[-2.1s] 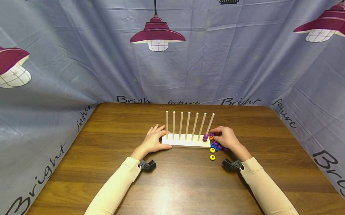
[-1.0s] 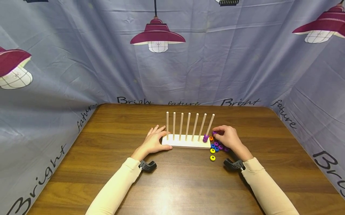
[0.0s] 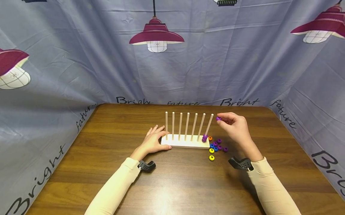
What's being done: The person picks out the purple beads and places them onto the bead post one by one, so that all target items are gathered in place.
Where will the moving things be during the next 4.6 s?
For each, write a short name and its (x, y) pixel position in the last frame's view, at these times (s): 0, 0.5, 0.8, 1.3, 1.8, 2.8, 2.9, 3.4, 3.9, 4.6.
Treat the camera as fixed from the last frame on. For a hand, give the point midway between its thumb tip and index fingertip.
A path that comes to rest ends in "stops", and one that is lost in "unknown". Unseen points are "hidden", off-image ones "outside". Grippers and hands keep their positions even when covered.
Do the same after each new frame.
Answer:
purple bead: (218, 119) (218, 114) (216, 113) (213, 113) (211, 119) (206, 135) stops
right hand: (221, 118) (221, 114) (219, 113) (216, 114) (214, 119) (215, 125) (215, 126) (221, 132) (224, 138) (223, 141)

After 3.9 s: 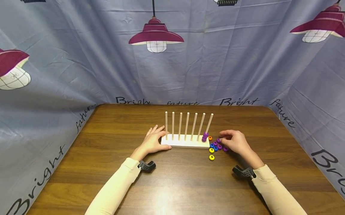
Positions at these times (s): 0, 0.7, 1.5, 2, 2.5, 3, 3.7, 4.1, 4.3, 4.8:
purple bead: (218, 140) (219, 140) (219, 138) (219, 132) (220, 128) (221, 124) (216, 114) (213, 113) (213, 113) (212, 117)
right hand: (224, 138) (222, 141) (222, 138) (223, 132) (222, 129) (224, 124) (221, 115) (217, 113) (216, 113) (215, 116)

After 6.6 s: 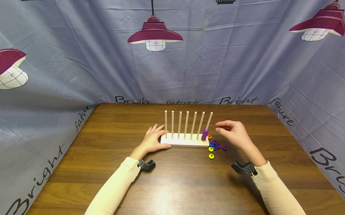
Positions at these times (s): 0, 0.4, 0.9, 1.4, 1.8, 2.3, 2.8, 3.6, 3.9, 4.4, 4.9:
purple bead: (225, 148) (225, 148) (225, 148) (225, 148) (225, 147) (225, 147) (225, 146) (224, 142) (225, 136) (223, 126) (220, 116)
right hand: (220, 128) (221, 132) (227, 139) (228, 143) (228, 147) (228, 148) (227, 148) (227, 142) (228, 137) (226, 127) (223, 117)

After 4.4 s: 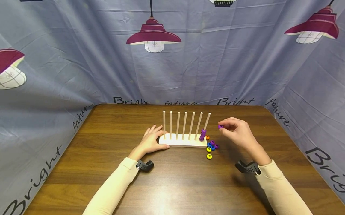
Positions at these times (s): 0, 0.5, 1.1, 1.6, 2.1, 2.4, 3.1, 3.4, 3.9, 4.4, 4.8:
purple bead: (220, 127) (218, 116) (212, 112) (209, 113) (209, 115) (208, 118) (205, 128) stops
right hand: (224, 127) (221, 117) (217, 112) (214, 113) (213, 115) (213, 115) (213, 115) (214, 115) (219, 118) (223, 130) (222, 141)

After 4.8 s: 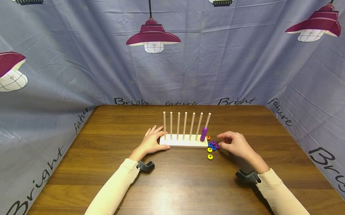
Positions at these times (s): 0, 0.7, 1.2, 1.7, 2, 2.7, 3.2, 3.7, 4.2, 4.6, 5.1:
purple bead: (217, 147) (217, 146) (218, 147) (218, 147) (217, 147) (217, 140) (218, 131) (219, 124) (215, 114) (211, 112) (210, 112)
right hand: (223, 141) (222, 147) (222, 148) (221, 147) (221, 148) (221, 141) (222, 132) (222, 124) (219, 114) (215, 112) (214, 113)

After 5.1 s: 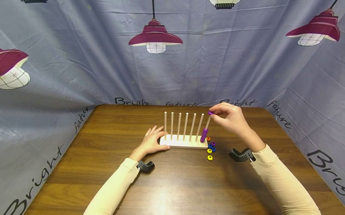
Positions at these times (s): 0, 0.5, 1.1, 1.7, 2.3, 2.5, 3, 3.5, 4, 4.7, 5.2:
purple bead: (211, 113) (210, 116) (209, 117) (206, 127) stops
right hand: (215, 114) (215, 117) (215, 118) (216, 120) (220, 132) (220, 137) (218, 144) stops

